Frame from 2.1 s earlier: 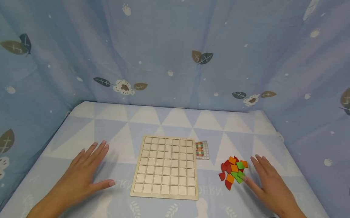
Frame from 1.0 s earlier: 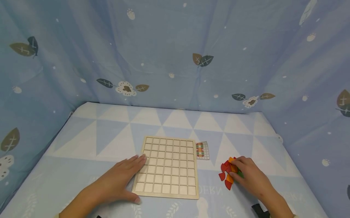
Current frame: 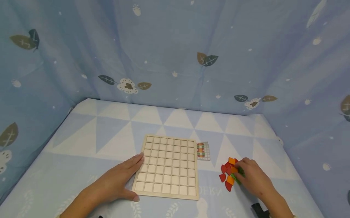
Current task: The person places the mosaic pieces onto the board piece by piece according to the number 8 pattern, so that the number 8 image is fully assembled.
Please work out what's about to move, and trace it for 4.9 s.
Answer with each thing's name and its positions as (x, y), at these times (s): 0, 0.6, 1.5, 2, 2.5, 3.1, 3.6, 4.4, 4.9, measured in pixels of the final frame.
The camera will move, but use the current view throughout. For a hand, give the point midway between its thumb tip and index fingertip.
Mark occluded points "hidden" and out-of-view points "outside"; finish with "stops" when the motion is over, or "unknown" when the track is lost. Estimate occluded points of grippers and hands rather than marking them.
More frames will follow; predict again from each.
orange square mosaic tile: (234, 170) (234, 170) (204, 146) (182, 138) (171, 141) stops
right hand: (233, 174) (233, 173) (204, 146) (181, 137) (169, 139) (169, 141) (177, 140) (221, 163) (219, 172)

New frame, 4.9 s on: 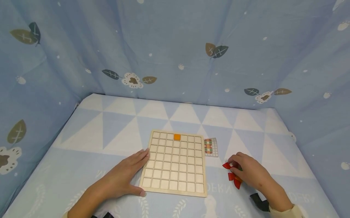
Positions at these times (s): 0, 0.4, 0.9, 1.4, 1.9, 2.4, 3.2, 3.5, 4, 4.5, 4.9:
red quarter-circle mosaic tile: (226, 165) (226, 165) (226, 165) (226, 165) (224, 163) (227, 162) (228, 164) (226, 165) (215, 148) (189, 136) (183, 137)
right hand: (227, 169) (224, 168) (226, 169) (224, 170) (224, 168) (225, 166) (228, 165) (227, 165) (215, 149) (188, 135) (182, 136)

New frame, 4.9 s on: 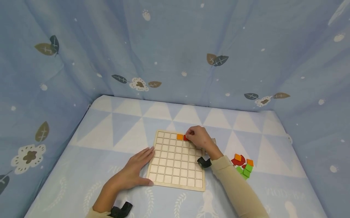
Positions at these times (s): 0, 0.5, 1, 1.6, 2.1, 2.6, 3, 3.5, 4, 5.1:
green square mosaic tile: hidden (239, 170) (239, 169) (238, 168) (237, 166) (206, 146) (191, 143) (186, 145) stops
right hand: (184, 136) (184, 137) (206, 144) (239, 172) (238, 168) (207, 146) (190, 142) (185, 142) (185, 144) (230, 167)

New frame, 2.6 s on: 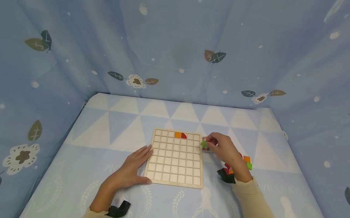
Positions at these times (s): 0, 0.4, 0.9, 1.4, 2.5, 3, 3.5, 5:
green square mosaic tile: (204, 144) (189, 141) (183, 143) stops
red quarter-circle mosaic tile: (226, 172) (226, 172) (226, 172) (226, 172) (226, 172) (226, 172) (226, 172) (212, 161)
right hand: (205, 143) (188, 140) (182, 140) (183, 142) (227, 165) (227, 166) (230, 166) (212, 161)

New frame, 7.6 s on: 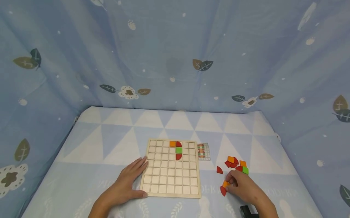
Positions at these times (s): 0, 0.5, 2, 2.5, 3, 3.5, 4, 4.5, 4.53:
orange square mosaic tile: (226, 184) (225, 186) (210, 169) (183, 157) (172, 155) stops
right hand: (225, 186) (223, 189) (211, 167) (182, 154) (169, 153) (168, 156) (169, 159) (171, 157) (172, 157)

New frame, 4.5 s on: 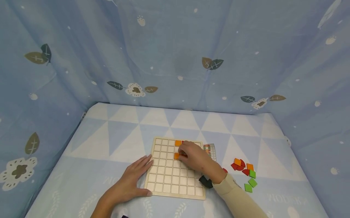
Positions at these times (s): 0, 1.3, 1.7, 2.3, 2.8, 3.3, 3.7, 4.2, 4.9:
red quarter-circle mosaic tile: (225, 171) (224, 171) (224, 171) (203, 149) (173, 139) (171, 143) stops
right hand: (177, 157) (222, 174) (222, 174) (202, 150) (172, 138) (168, 141) (169, 144) (168, 142) (194, 146)

